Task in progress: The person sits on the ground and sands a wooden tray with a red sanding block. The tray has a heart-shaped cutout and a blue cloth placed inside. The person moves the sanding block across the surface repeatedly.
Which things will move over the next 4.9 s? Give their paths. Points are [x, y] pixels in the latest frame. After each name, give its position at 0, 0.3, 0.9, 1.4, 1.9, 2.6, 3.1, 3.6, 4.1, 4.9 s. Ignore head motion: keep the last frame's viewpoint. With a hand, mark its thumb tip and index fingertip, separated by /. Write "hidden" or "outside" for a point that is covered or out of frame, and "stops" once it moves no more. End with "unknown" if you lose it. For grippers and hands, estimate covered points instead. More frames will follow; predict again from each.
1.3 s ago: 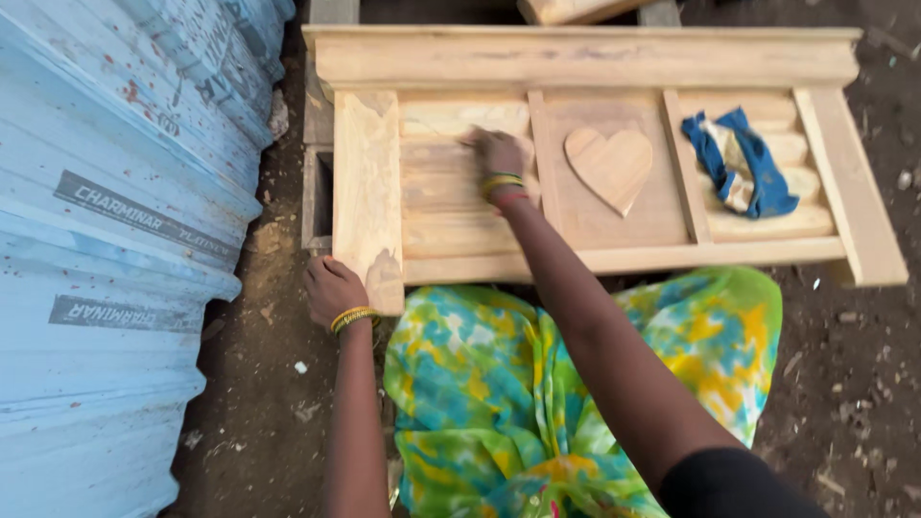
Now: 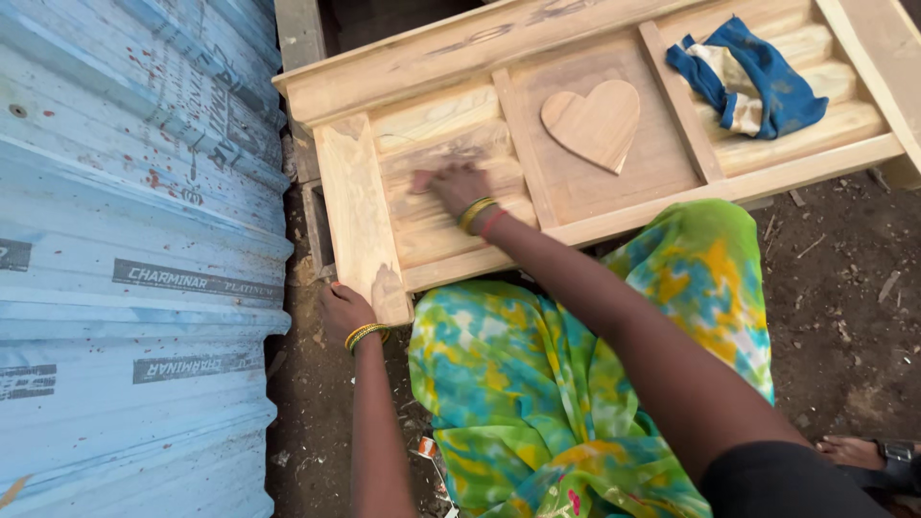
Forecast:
red sanding block: [442, 178] [458, 171] [421, 191] [422, 189] [452, 177] [360, 203] [372, 265] [341, 151] [332, 141] [372, 268]
left hand: [335, 286]/[335, 288] [334, 286]/[332, 289] [330, 287]/[328, 290] [330, 286]/[329, 289] [337, 285]/[336, 290] [320, 288]/[326, 292] [309, 291]/[312, 288] [313, 290]/[314, 286] [316, 289]/[318, 286] [311, 304]/[316, 303]
right hand: [441, 190]/[435, 191] [436, 180]/[438, 178] [404, 202]/[402, 199] [410, 198]/[412, 196] [439, 186]/[438, 185] [351, 240]/[340, 206] [381, 296]/[354, 272] [329, 178]/[321, 152] [321, 169]/[316, 140] [374, 313]/[354, 274]

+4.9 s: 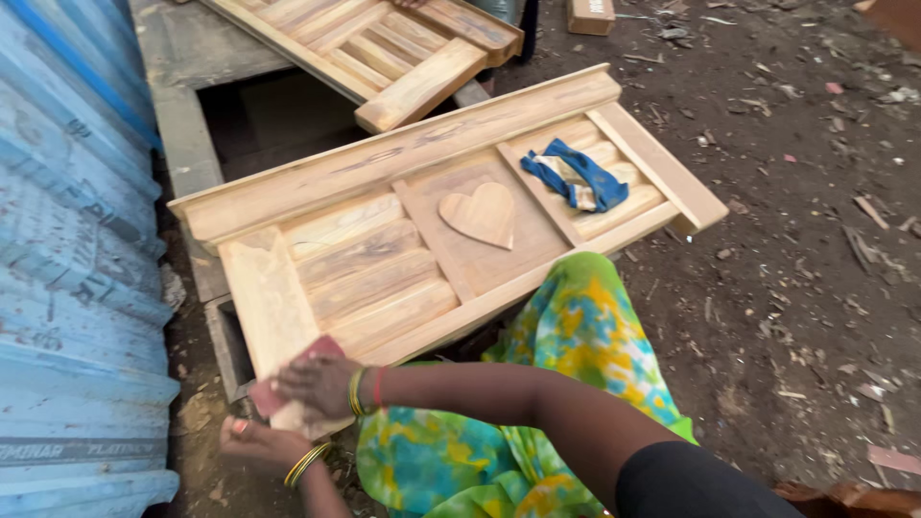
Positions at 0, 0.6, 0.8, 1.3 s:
red sanding block: [296, 376] [298, 393] [299, 363] [304, 347]
left hand: [236, 423]/[234, 427] [272, 496]/[288, 475] [283, 506]/[288, 491] outside
right hand: [303, 425]/[276, 387] [309, 440]/[280, 403] [296, 390]/[268, 366] [309, 395]/[281, 359]

